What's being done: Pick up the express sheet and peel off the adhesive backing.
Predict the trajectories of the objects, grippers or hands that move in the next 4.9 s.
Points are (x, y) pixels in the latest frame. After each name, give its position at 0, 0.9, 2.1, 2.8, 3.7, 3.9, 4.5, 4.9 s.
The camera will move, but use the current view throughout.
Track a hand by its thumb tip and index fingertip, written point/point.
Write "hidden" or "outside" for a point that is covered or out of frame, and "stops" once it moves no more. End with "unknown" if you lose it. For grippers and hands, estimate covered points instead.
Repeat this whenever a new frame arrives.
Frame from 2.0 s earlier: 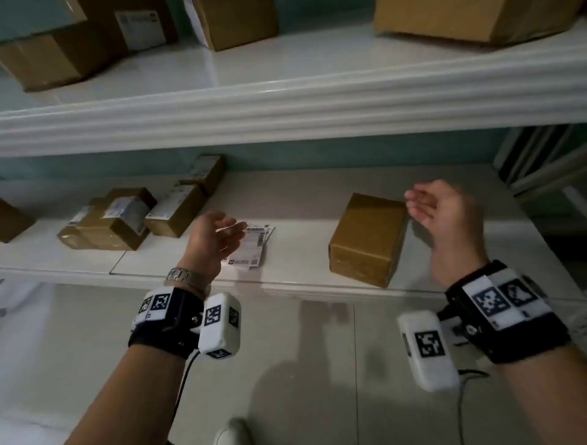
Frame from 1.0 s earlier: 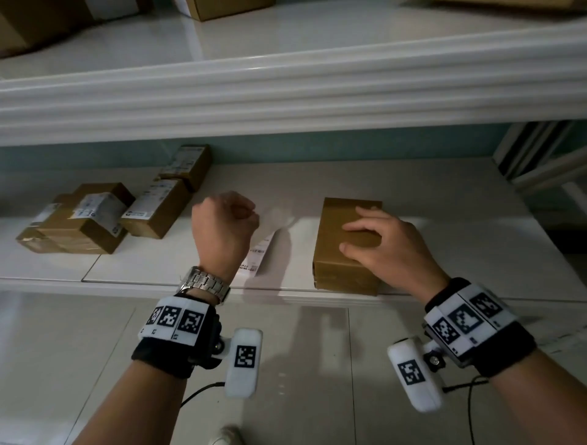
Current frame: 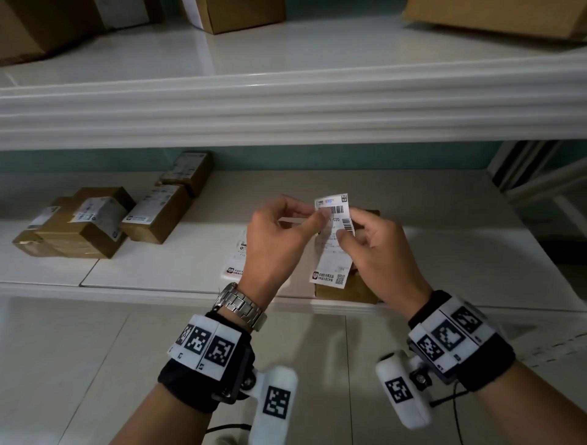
white printed express sheet: (333, 240) (310, 242) (314, 234) (315, 236) (341, 222) (339, 224) (332, 221) (330, 206)
translucent white backing paper: hidden hidden hidden hidden hidden hidden (350, 214) (362, 209)
left hand: (329, 211)/(315, 215) (321, 214)/(304, 200) (327, 215)/(312, 193) (332, 224)/(320, 201) (352, 235)/(338, 226) (347, 230)/(338, 227) (319, 214)/(321, 219) (303, 209)/(307, 215)
right hand: (341, 230)/(323, 212) (345, 225)/(340, 230) (349, 226)/(345, 228) (341, 243)/(339, 247) (352, 222)/(345, 227) (348, 226)/(344, 227) (361, 224)/(357, 228) (381, 217)/(378, 225)

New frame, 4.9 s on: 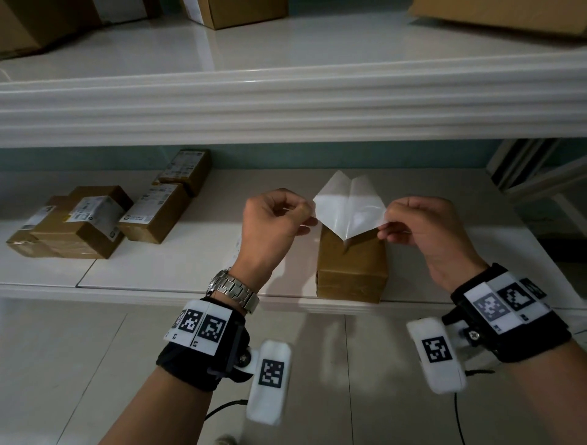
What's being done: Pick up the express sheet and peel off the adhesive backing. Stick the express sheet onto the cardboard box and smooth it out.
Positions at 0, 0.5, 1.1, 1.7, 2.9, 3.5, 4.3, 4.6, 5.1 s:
white printed express sheet: (334, 205) (332, 206) (329, 204) (323, 200) (314, 194) (305, 191) (299, 200) (285, 206) (281, 226)
translucent white backing paper: (366, 207) (374, 213) (376, 213) (376, 208) (383, 203) (385, 201) (409, 195) (471, 203) (399, 245)
left hand: (306, 208)/(310, 214) (298, 206)/(303, 213) (294, 204)/(300, 209) (286, 200)/(292, 204) (276, 198)/(280, 201) (262, 196)/(268, 196) (254, 192)/(259, 193) (259, 194)/(266, 196) (249, 188)/(247, 180)
right hand: (385, 216)/(382, 224) (399, 214)/(397, 222) (404, 212)/(401, 220) (407, 212)/(406, 218) (419, 203)/(419, 213) (428, 199)/(428, 208) (452, 190)/(456, 197) (471, 192)/(474, 196) (410, 246)/(418, 256)

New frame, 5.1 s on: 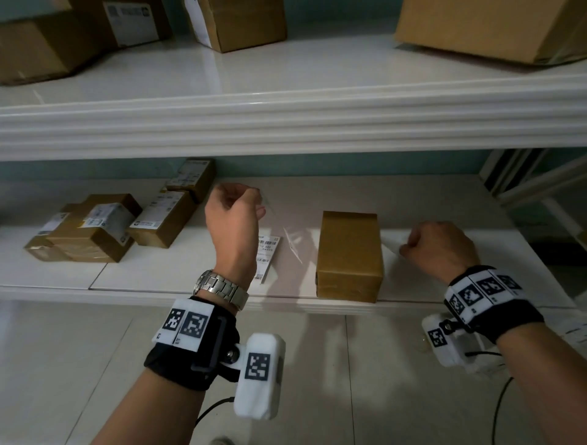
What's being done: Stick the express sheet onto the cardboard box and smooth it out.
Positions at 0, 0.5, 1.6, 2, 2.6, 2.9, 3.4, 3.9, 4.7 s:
white printed express sheet: (283, 229) (305, 233) (337, 230) (351, 204) (347, 216) (346, 226) (348, 236) stops
left hand: (253, 195)/(251, 188) (281, 197)/(271, 184) (315, 203)/(303, 191) (311, 205)/(306, 196) (327, 227)/(325, 223) (327, 230)/(325, 229) (329, 237)/(324, 235) stops
right hand: (404, 248)/(412, 257) (347, 233)/(355, 217) (346, 222)/(348, 224) (369, 205)/(372, 204) (365, 217)/(366, 214) (364, 227)/(369, 222) (368, 238)/(369, 232) stops

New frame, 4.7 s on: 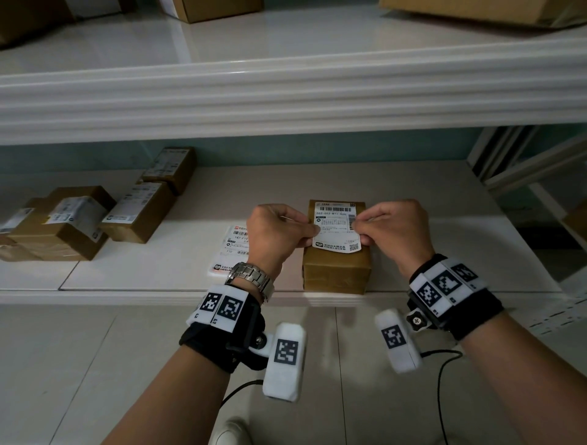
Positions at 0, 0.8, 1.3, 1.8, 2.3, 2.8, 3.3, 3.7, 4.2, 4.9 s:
left hand: (318, 229)/(307, 225) (317, 229)/(303, 223) (320, 227)/(303, 224) (319, 227)/(303, 222) (321, 227)/(303, 220) (322, 229)/(303, 221) (322, 226)/(303, 220) (325, 225)/(303, 221) (328, 241)/(307, 222) (311, 250)/(301, 216)
right hand: (356, 229)/(356, 222) (352, 229)/(355, 223) (348, 231)/(353, 225) (348, 231)/(354, 226) (347, 234)/(354, 225) (347, 234)/(354, 227) (346, 232)/(354, 226) (346, 236)/(355, 226) (343, 252)/(352, 222) (354, 244)/(358, 216)

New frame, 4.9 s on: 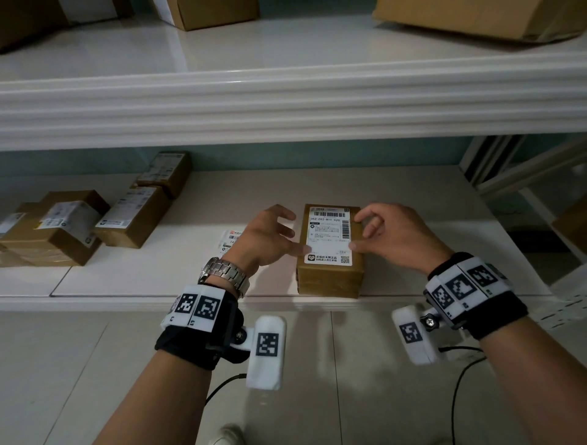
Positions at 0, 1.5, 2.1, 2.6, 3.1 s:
left hand: (307, 255)/(296, 221) (313, 222)/(302, 205) (299, 213)/(291, 204) (292, 204)/(297, 209) (285, 205)/(292, 208)
right hand: (349, 249)/(353, 221) (332, 230)/(347, 209) (346, 221)/(353, 212) (339, 226)/(354, 212) (351, 210)/(357, 209)

